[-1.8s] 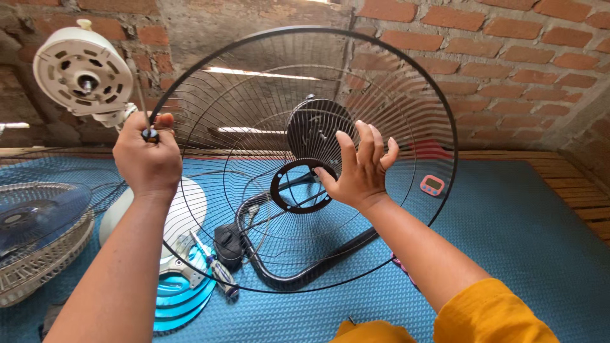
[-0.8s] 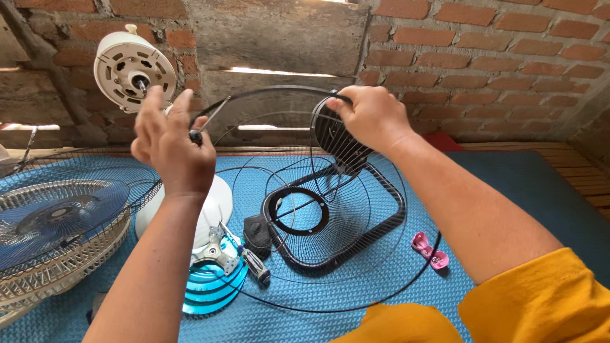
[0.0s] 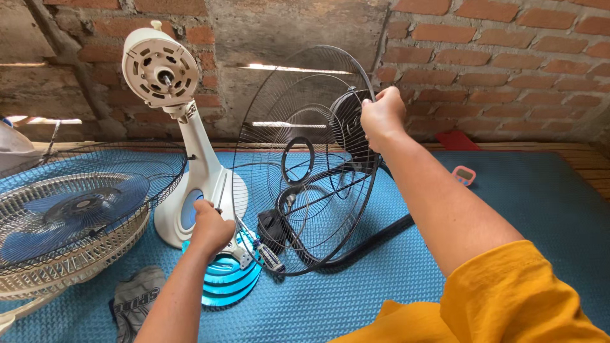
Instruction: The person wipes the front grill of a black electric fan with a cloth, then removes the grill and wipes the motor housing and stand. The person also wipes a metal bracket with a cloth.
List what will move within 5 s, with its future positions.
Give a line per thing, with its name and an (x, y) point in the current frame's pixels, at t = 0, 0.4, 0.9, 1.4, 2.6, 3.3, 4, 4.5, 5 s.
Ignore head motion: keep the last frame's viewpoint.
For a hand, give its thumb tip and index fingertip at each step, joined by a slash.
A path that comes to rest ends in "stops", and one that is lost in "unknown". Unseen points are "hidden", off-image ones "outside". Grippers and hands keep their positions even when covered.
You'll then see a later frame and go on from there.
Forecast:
black wire fan grill: (303, 160) (299, 161) (296, 162) (302, 163) (302, 163) (302, 163) (302, 164) (307, 168) (319, 163)
yellow and black screwdriver: (217, 212) (228, 227) (232, 234) hidden (185, 273) stops
gray cloth: (138, 303) (138, 303) (138, 303) (138, 303) (124, 293) (240, 225) (253, 256) (258, 258) (260, 261)
left hand: (230, 219)/(210, 206) (232, 232)/(225, 220) (237, 240)/(229, 226) (215, 261)/(211, 244) (166, 291)/(142, 295) (262, 242)/(232, 212) (253, 249)/(241, 223) (253, 254)/(240, 226) (251, 255)/(235, 226)
right hand: (365, 101)/(376, 103) (361, 117)/(373, 116) (355, 126)/(375, 96) (253, 212)/(254, 191) (213, 272)/(212, 253) (250, 219)/(249, 219) (365, 116)/(382, 108) (390, 136)/(388, 129) (416, 154)/(420, 141)

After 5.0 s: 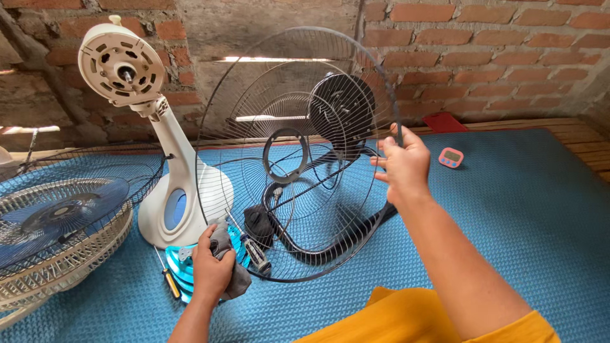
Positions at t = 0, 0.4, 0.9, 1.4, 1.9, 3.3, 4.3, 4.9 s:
gray cloth: (228, 257) (230, 252) (286, 203) (326, 183) (354, 166) (353, 153) (361, 142) (324, 207)
left hand: (232, 252)/(213, 225) (235, 246)/(209, 223) (292, 206)/(270, 188) (323, 200)/(324, 177) (357, 191)/(357, 168) (344, 175)/(347, 152) (348, 153)/(354, 128) (307, 215)/(316, 202)
right hand: (387, 138)/(391, 125) (365, 159)/(370, 146) (369, 158)/(364, 144) (379, 160)/(368, 143) (380, 161)/(367, 143) (380, 161)/(371, 143) (379, 165)/(371, 145) (372, 162)/(370, 141)

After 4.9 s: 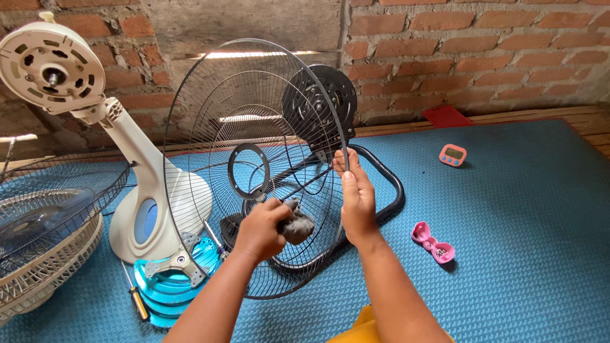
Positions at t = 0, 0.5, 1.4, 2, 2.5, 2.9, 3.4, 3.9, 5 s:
black wire fan grill: (255, 170) (254, 168) (252, 171) (253, 174) (257, 172) (255, 174) (252, 175) (253, 179) (255, 108)
gray cloth: (295, 225) (287, 135) (316, 122) (296, 232) (302, 169) (280, 244) (323, 223) (252, 276) (219, 249)
left hand: (278, 233)/(289, 218) (281, 156)/(284, 138) (312, 137)/(306, 110) (287, 240)/(291, 228) (295, 192)/(296, 172) (266, 256)/(276, 239) (306, 241)/(313, 224) (241, 282)/(251, 272) (217, 244)/(203, 235)
right hand: (348, 174)/(346, 149) (345, 166)/(340, 144) (345, 160)/(344, 133) (348, 162)/(346, 137) (340, 162)/(347, 135) (337, 166)/(346, 137) (339, 169)/(352, 139) (344, 170)/(356, 145) (389, 124)/(401, 92)

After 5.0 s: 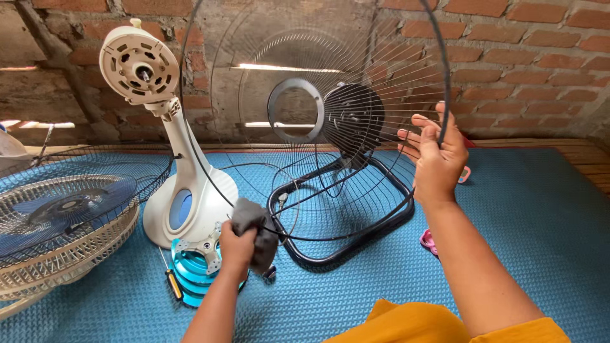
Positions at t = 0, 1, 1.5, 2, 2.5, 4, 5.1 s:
black wire fan grill: (310, 108) (308, 125) (308, 145) (315, 153) (315, 154) (300, 156) (291, 182)
gray cloth: (255, 232) (162, 162) (173, 132) (209, 110) (236, 95) (241, 100) (250, 186)
left hand: (255, 226)/(241, 219) (187, 166)/(167, 152) (178, 133)/(171, 125) (207, 109)/(202, 96) (231, 97)/(222, 73) (248, 113)/(211, 91) (247, 175)/(224, 165)
right hand: (428, 125)/(439, 101) (424, 184)/(421, 184) (393, 203)/(411, 197) (393, 97)/(427, 55) (382, 64)/(388, 63) (379, 85)/(378, 80) (374, 157)/(374, 157)

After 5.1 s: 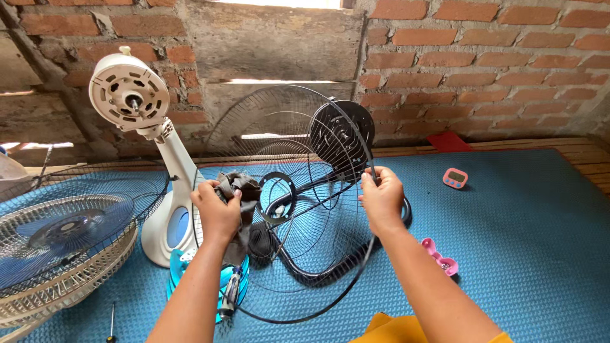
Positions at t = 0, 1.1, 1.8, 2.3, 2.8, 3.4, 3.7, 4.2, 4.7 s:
gray cloth: (241, 205) (271, 161) (327, 184) (309, 148) (340, 211) (300, 173) (332, 149) (338, 230) (342, 188)
left hand: (238, 194)/(215, 185) (283, 167)/(268, 164) (319, 200)/(320, 185) (320, 154)/(303, 146) (344, 218)/(351, 205) (291, 185)/(290, 171) (342, 172)/(338, 156) (320, 237)/(333, 225) (336, 182)/(345, 169)
right hand: (364, 173)/(365, 172) (346, 151)/(346, 140) (347, 144)/(347, 142) (349, 142)/(348, 151) (349, 140)/(350, 147) (348, 140)/(344, 144) (345, 139)/(348, 140) (349, 141)/(351, 143) (355, 138)/(346, 135)

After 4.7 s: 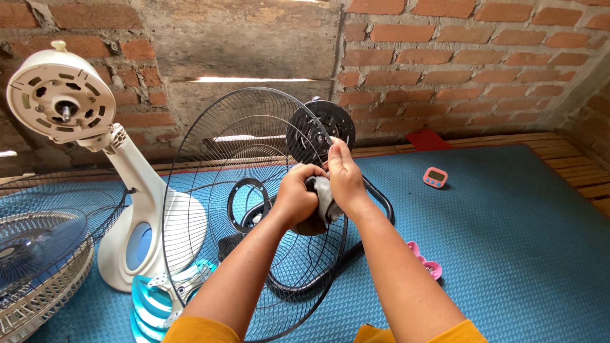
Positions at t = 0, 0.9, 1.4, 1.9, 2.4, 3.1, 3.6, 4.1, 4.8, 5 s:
black wire fan grill: (254, 210) (256, 210) (254, 210) (256, 208) (255, 211) (252, 214) (264, 209) (266, 208) (272, 207) (273, 205)
gray cloth: (322, 200) (303, 227) (253, 178) (301, 216) (275, 238) (265, 213) (276, 194) (239, 224) (247, 174) (233, 184)
left hand: (316, 194)/(324, 179) (289, 240)/(298, 228) (245, 189)/(245, 170) (286, 229)/(295, 221) (260, 249)/(270, 241) (243, 243)/(237, 215) (216, 301)/(201, 275) (218, 299)/(201, 275) (238, 260)/(222, 235) (238, 260)/(222, 235)
right hand: (335, 145)/(324, 141) (326, 160)/(330, 138) (331, 172)/(327, 137) (333, 174)/(330, 139) (323, 164)/(326, 136) (280, 224)/(256, 196) (274, 218)/(262, 192) (233, 255)/(227, 242) (247, 193)/(245, 186) (232, 205)/(230, 201)

